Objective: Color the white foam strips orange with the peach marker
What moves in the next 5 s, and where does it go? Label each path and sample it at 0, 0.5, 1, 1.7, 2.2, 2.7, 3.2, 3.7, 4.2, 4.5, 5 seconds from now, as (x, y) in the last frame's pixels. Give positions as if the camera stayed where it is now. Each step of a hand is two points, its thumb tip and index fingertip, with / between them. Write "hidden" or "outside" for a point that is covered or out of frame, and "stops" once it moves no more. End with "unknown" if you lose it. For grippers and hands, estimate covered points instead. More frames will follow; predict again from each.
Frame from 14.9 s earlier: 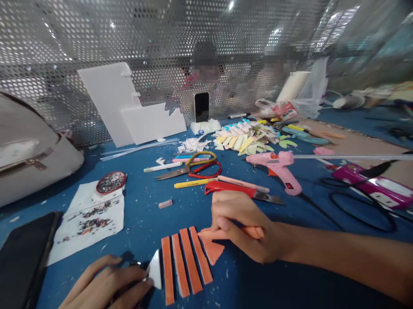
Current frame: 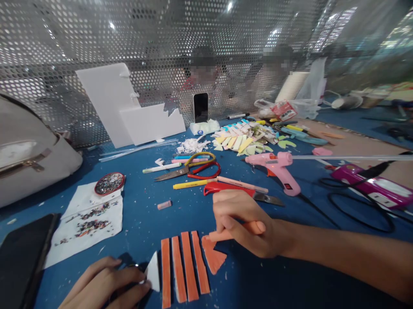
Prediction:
peach marker: (235, 232) (238, 231) (222, 215) (217, 201) (204, 204) (189, 198) (194, 197) (188, 200) stops
orange segmented foam fish: (186, 265) (186, 265) (185, 277) (203, 281) (204, 278) (199, 275) (196, 269) (198, 274) stops
right hand: (221, 218)/(234, 238) (225, 215)/(238, 239) (216, 200)/(208, 213) (203, 196)/(190, 195) (193, 202)/(179, 204) (167, 193)/(171, 209) (167, 195)/(181, 211) (162, 202)/(179, 213) (162, 204)/(180, 215) (163, 204)/(182, 217) (162, 203)/(180, 214)

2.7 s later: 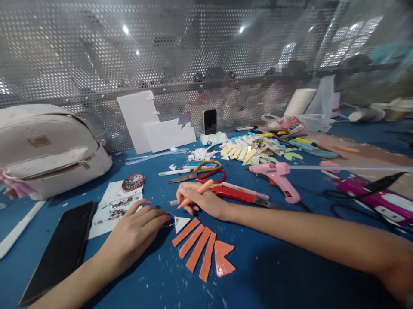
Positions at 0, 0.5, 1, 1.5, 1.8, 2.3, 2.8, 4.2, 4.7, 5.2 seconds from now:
left hand: (158, 222)/(172, 219) (153, 232)/(178, 223) stops
right hand: (180, 188)/(182, 203) (179, 191)/(190, 205) (174, 198)/(188, 208) (175, 200)/(188, 210) (176, 199)/(190, 211) stops

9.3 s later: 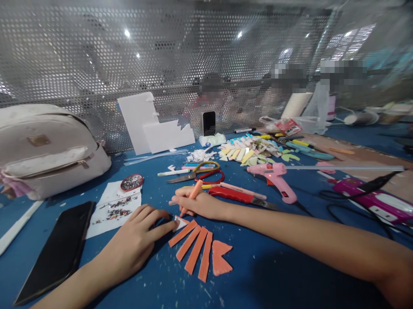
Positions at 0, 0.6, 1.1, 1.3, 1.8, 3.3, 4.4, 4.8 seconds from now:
orange segmented foam fish: (198, 248) (198, 248) (198, 248) (199, 249) (198, 248) (170, 259) (171, 257) (175, 260)

